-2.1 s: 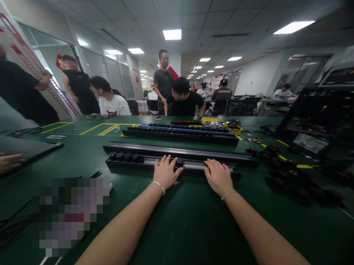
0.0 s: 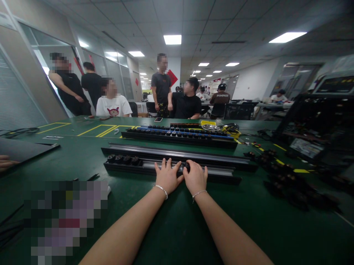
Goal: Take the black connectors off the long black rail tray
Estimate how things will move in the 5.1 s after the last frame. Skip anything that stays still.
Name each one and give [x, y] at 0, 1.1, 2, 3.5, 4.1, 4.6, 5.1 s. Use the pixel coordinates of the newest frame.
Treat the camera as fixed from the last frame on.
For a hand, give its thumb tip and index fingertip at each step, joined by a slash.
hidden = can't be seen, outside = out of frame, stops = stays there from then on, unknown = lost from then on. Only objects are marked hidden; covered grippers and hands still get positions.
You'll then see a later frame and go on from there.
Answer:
black connector: [186, 167] [193, 167] [204, 167] [219, 167] [224, 167] [225, 167] [227, 169]
right hand: [186, 168]/[186, 162] [192, 168]/[192, 163] [203, 169]/[203, 164] [217, 169]/[218, 165] [220, 169]/[222, 165] [222, 169]/[224, 165] [225, 171]/[225, 166]

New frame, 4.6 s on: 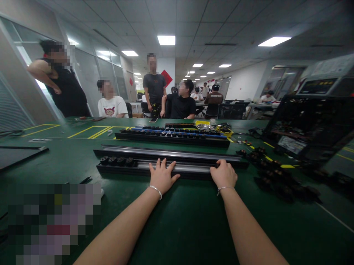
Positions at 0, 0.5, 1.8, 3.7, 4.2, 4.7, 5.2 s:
black connector: [218, 166] [220, 167] [231, 168] hidden hidden hidden hidden
right hand: [215, 168]/[217, 164] [218, 169]/[218, 165] [228, 169]/[229, 164] unknown

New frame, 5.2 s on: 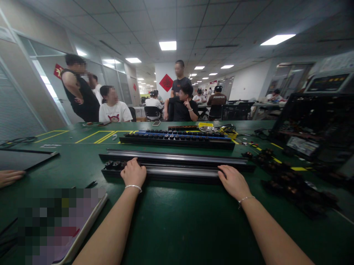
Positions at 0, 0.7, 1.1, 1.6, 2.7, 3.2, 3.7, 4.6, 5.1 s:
black connector: hidden hidden [144, 164] [148, 165] [153, 166] [153, 166] [154, 166] [156, 166] [157, 166]
left hand: [140, 166]/[136, 159] [144, 166]/[140, 157] [146, 166]/[143, 158] [149, 167]/[147, 158] [154, 167]/[152, 158] [154, 167]/[152, 158] [155, 167]/[154, 159] [158, 168]/[155, 165] [159, 168]/[157, 164]

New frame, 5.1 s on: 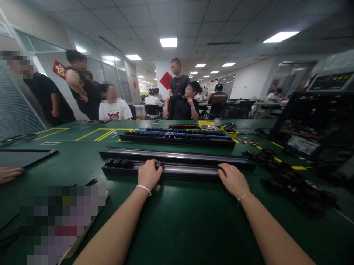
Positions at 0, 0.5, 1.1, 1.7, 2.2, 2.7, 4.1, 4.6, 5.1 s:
black connector: [158, 164] [160, 165] [162, 165] [165, 165] [167, 166] [171, 167] [179, 167] [182, 168] [185, 167]
left hand: [159, 166]/[157, 162] [161, 166]/[159, 162] [164, 167]/[161, 160] [166, 167]/[163, 160] [165, 163]/[162, 161] [167, 165]/[166, 163] [175, 173]/[176, 171] [178, 176]/[179, 173] [182, 178]/[182, 172]
right hand: [220, 169]/[218, 166] [220, 170]/[218, 166] [220, 170]/[218, 166] [220, 170]/[218, 166] [220, 170]/[218, 166] [220, 170]/[218, 166] [220, 169]/[218, 166] [219, 170]/[217, 166] [197, 174]/[195, 164]

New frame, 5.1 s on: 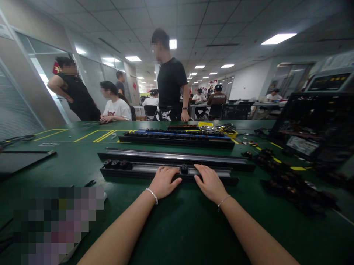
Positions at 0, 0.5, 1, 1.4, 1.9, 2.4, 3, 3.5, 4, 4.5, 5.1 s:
black connector: [184, 169] [187, 170] [189, 169] [192, 169] [193, 169] [196, 169] [199, 169] [202, 169] [205, 169] [210, 169] [214, 169]
left hand: [181, 179]/[181, 173] [185, 182]/[185, 174] [188, 184]/[188, 173] [188, 186]/[188, 173] stops
right hand: [196, 175]/[194, 165] [190, 175]/[190, 164] [189, 171]/[190, 164] [190, 170]/[191, 164] [191, 169]/[191, 165] [195, 169]/[195, 166] [197, 170]/[197, 166] [201, 170]/[201, 166] [204, 170]/[204, 166] [208, 171]/[208, 167] [212, 171]/[213, 166]

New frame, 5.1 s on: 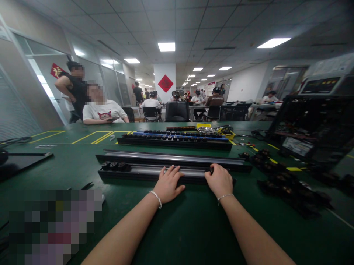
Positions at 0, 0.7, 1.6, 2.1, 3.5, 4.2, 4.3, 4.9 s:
black connector: [212, 170] [216, 170] [225, 169] [231, 169] [249, 176] hidden hidden hidden
right hand: [210, 172]/[211, 168] [214, 172]/[215, 168] [223, 172]/[224, 168] [227, 171]/[230, 168] [246, 178]/[249, 175] [226, 169]/[226, 163] [220, 171]/[218, 165] [219, 172]/[216, 167]

